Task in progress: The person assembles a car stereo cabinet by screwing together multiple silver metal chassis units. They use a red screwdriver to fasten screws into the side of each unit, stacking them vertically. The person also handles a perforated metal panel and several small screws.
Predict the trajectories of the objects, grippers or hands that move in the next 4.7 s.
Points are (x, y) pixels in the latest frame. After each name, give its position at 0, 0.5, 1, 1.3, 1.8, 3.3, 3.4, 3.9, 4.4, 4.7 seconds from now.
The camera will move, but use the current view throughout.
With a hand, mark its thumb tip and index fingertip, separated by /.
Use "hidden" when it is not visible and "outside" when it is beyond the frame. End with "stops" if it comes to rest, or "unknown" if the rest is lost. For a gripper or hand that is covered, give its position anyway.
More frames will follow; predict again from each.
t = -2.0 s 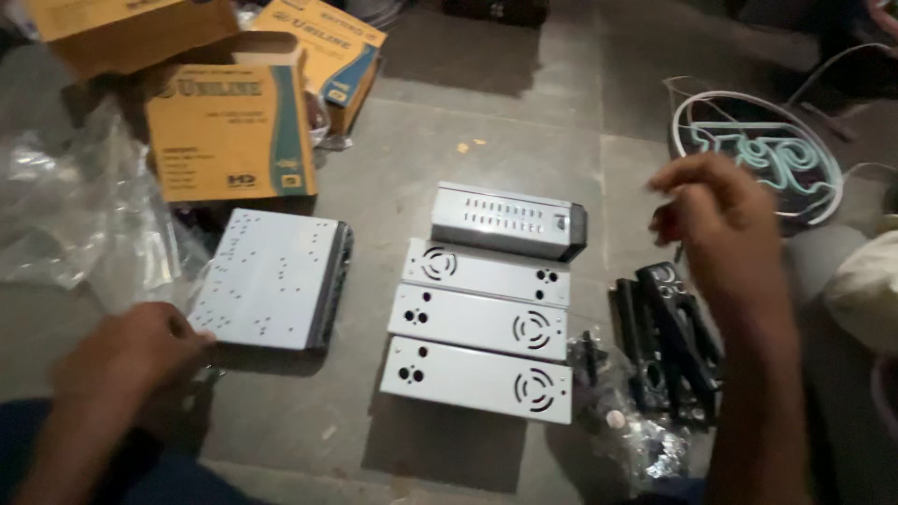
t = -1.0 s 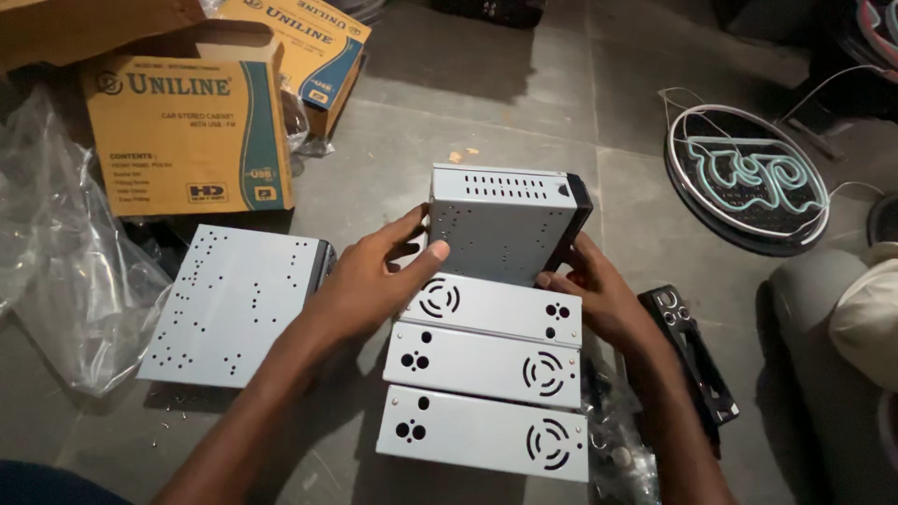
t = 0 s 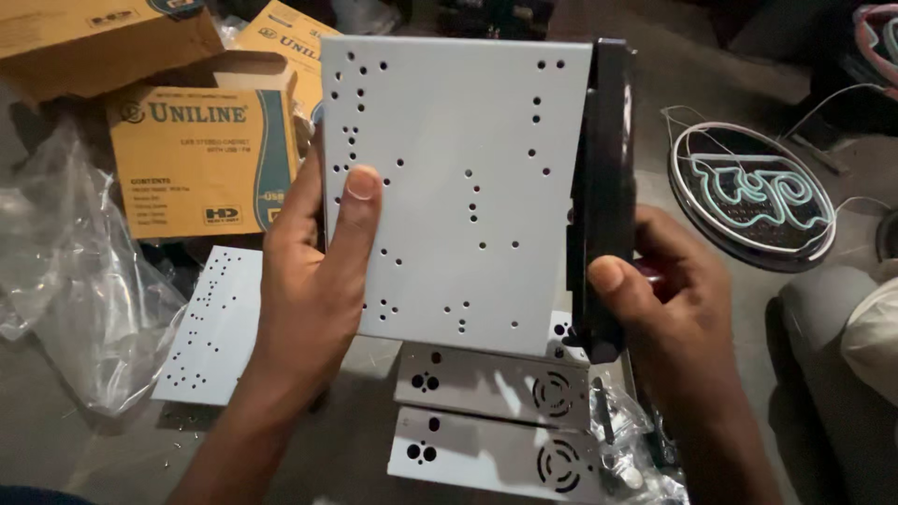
silver metal stereo chassis: (452, 194) (412, 172) (441, 197) (489, 194) (623, 188) (467, 239) (466, 241) (451, 256) (498, 264) (519, 278)
black plastic stereo faceplate: (608, 199) (672, 216) (649, 338) (660, 343) (683, 355) stops
left hand: (368, 178)/(361, 116) (332, 165)/(357, 138) (378, 176)/(370, 130) (445, 203)/(375, 86) (589, 355)/(592, 155) (454, 274)/(468, 210) (453, 273)/(468, 216) (405, 233)/(401, 200) (435, 250)/(425, 215) (440, 264)/(422, 227)
right hand: (589, 260)/(577, 238) (662, 252)/(682, 253) (667, 315)/(697, 323) (593, 243)/(547, 282) (562, 265)/(498, 272) (550, 273)/(546, 249) (547, 274)/(543, 255) (574, 279)/(574, 271) (581, 284)/(585, 287) (585, 296)/(599, 268)

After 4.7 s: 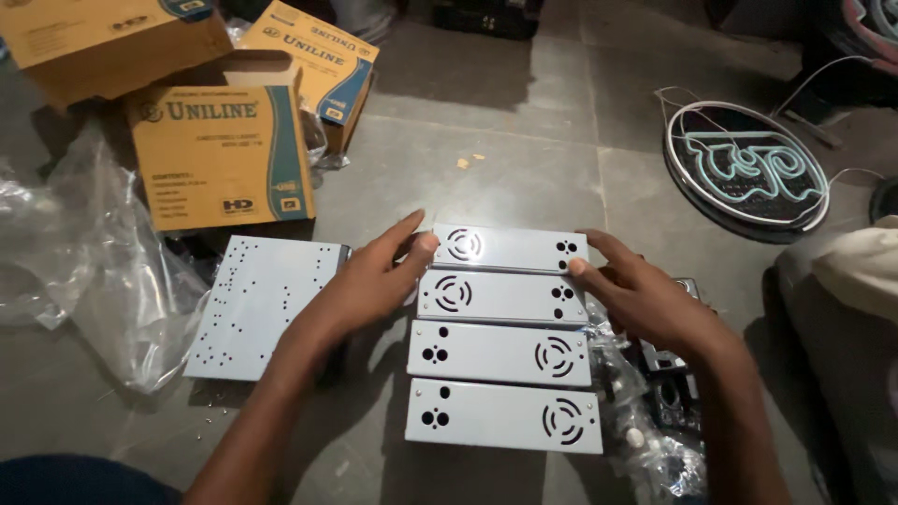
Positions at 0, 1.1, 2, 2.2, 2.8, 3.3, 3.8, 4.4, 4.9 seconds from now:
silver metal stereo chassis: (508, 250) (513, 228) (525, 140) (501, 146) stops
silver metal stereo chassis: (501, 297) (507, 276) (519, 174) (495, 180) stops
silver metal stereo chassis: (500, 352) (507, 323) (516, 213) (496, 217) stops
silver metal stereo chassis: (504, 415) (508, 383) (517, 262) (493, 265) stops
silver stereo chassis with black faceplate: (264, 306) (264, 306) (264, 306) (264, 306) (275, 295) (275, 301) (348, 304) (478, 345) (487, 357)
left hand: (434, 240)/(416, 211) (427, 410)/(408, 289) (444, 309)/(413, 235) (390, 295)/(360, 238) (286, 278)/(207, 277) (271, 260)/(230, 270) (325, 277)/(267, 271) (446, 346)/(403, 278) (536, 372)/(502, 294)
right hand: (570, 263)/(583, 239) (527, 419)/(536, 359) (552, 325)/(574, 290) (568, 310)/(583, 280) (507, 367)/(511, 360) (326, 315)/(339, 320) (420, 356)/(437, 303) (536, 385)/(545, 348) (601, 325)/(628, 276)

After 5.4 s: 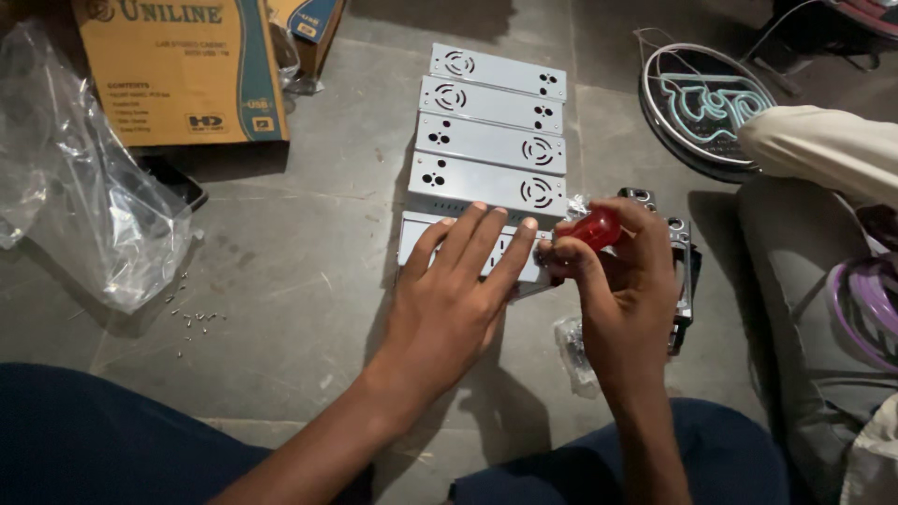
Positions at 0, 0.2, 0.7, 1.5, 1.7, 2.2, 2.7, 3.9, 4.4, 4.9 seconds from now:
stubby red screwdriver: (592, 231) (590, 231) (577, 247) (574, 254) (563, 247) (577, 250) (564, 252) (569, 246) (575, 234) (569, 247)
left hand: (505, 284)/(528, 224) (502, 283)/(528, 224) (498, 288)/(524, 231) (497, 286)/(528, 229) (500, 286)/(523, 236) (499, 288)/(528, 225) (497, 287)/(527, 224) (509, 287)/(529, 226) (528, 295)/(530, 232) (531, 274)/(536, 230)
right hand: (570, 241)/(597, 204) (568, 239)/(596, 201) (570, 263)/(564, 221) (544, 238)/(572, 210) (551, 260)/(543, 213) (567, 251)/(563, 211) (554, 261)/(544, 210) (555, 261)/(561, 210) stops

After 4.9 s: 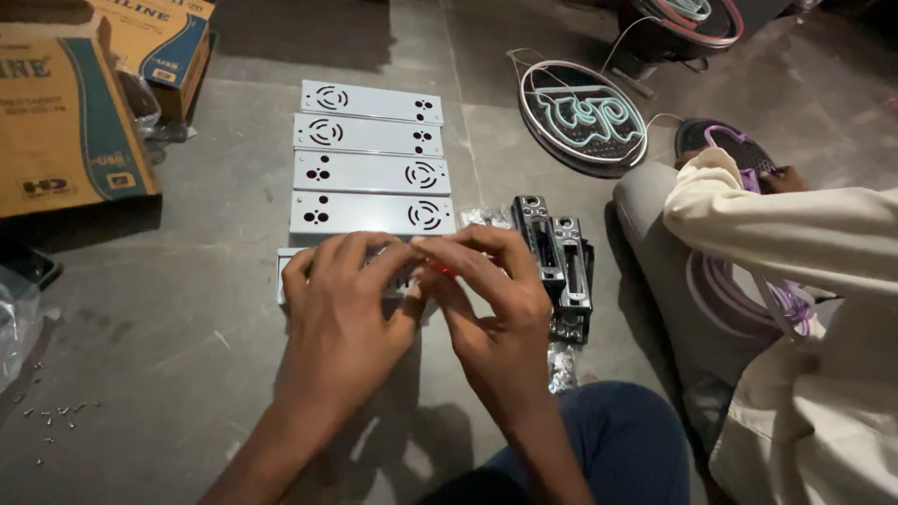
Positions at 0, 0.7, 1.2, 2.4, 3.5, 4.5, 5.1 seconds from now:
stubby red screwdriver: (441, 265) (455, 250) (513, 247) (523, 272) (472, 229) (426, 234) (445, 240)
left hand: (417, 294)/(415, 250) (429, 282)/(426, 261) (425, 261)/(414, 252) (42, 358)/(39, 357) (434, 320)/(414, 245) (414, 320)/(401, 283) (418, 315)/(409, 272)
right hand: (431, 274)/(428, 227) (446, 266)/(450, 207) (512, 245)/(527, 211) (527, 267)/(540, 241) (465, 227)/(477, 194) (420, 250)/(397, 213) (426, 241)/(429, 189)

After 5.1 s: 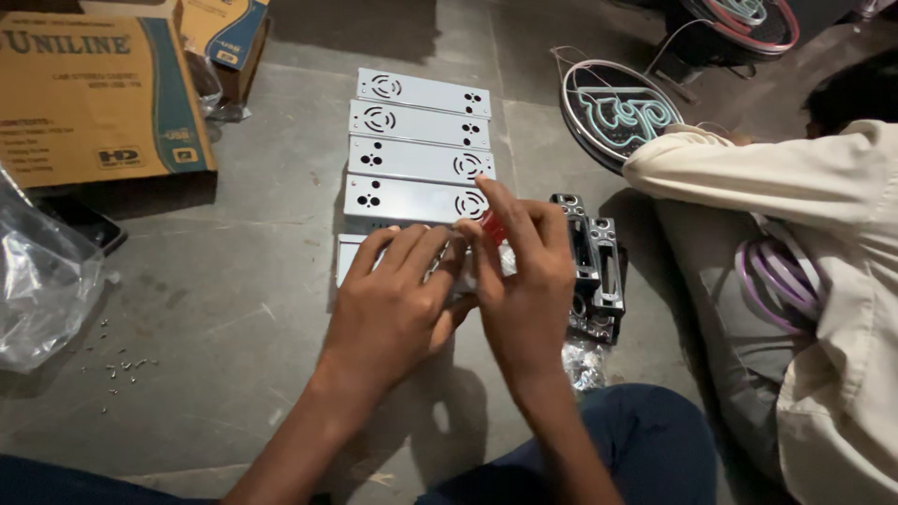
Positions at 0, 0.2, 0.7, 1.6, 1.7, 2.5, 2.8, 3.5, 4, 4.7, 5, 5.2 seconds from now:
stubby red screwdriver: (491, 230) (475, 239) (493, 234) (483, 235) (489, 237) (504, 228) (492, 230) (494, 232) (501, 225) (496, 218) (490, 218) (494, 225)
left hand: (456, 303)/(451, 260) (461, 304)/(452, 253) (464, 307)/(454, 249) (466, 299)/(452, 264) (466, 301)/(454, 257) (460, 309)/(462, 241) (473, 302)/(461, 247) (461, 303)/(459, 248) (471, 303)/(465, 228) (468, 290)/(458, 237) (459, 272)/(461, 237) (459, 263)/(465, 233)
right hand: (472, 230)/(481, 180) (479, 248)/(460, 204) (478, 243)/(463, 201) (467, 246)/(468, 200) (472, 240)/(479, 197) (483, 233)/(494, 184) (490, 248)/(478, 192) (481, 237)/(478, 184) (492, 238)/(486, 182) (485, 236)/(481, 194) (482, 237)/(479, 197) (478, 232)/(478, 195)

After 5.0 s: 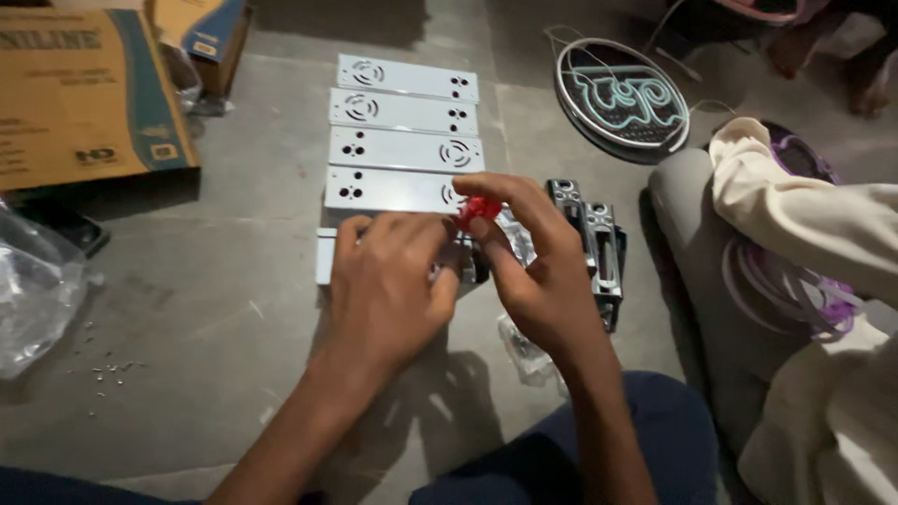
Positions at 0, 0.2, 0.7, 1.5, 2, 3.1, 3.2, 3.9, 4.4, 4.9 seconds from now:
silver stereo chassis with black faceplate: (401, 257) (398, 261) (398, 264) (402, 271) (409, 267) (405, 266) (404, 264) (399, 265) (411, 272) (411, 272)
stubby red screwdriver: (477, 210) (481, 218) (490, 212) (547, 218) (558, 223) (550, 226) (548, 227) (545, 229) (564, 232) (584, 243)
left hand: (448, 267)/(449, 230) (446, 258)/(452, 226) (459, 248)/(457, 228) (447, 253)/(459, 235) (488, 240)/(468, 233) (483, 231)/(454, 228) (483, 232)/(458, 229) (479, 234)/(456, 226) (183, 229)/(165, 234) (65, 342)/(56, 337)
right hand: (469, 230)/(464, 188) (464, 225)/(463, 186) (483, 224)/(490, 168) (547, 217)/(567, 181) (559, 225)/(576, 190) (549, 227)/(564, 195) (548, 227)/(563, 195) (545, 228)/(560, 195) (570, 226)/(582, 199) (601, 223)/(604, 213)

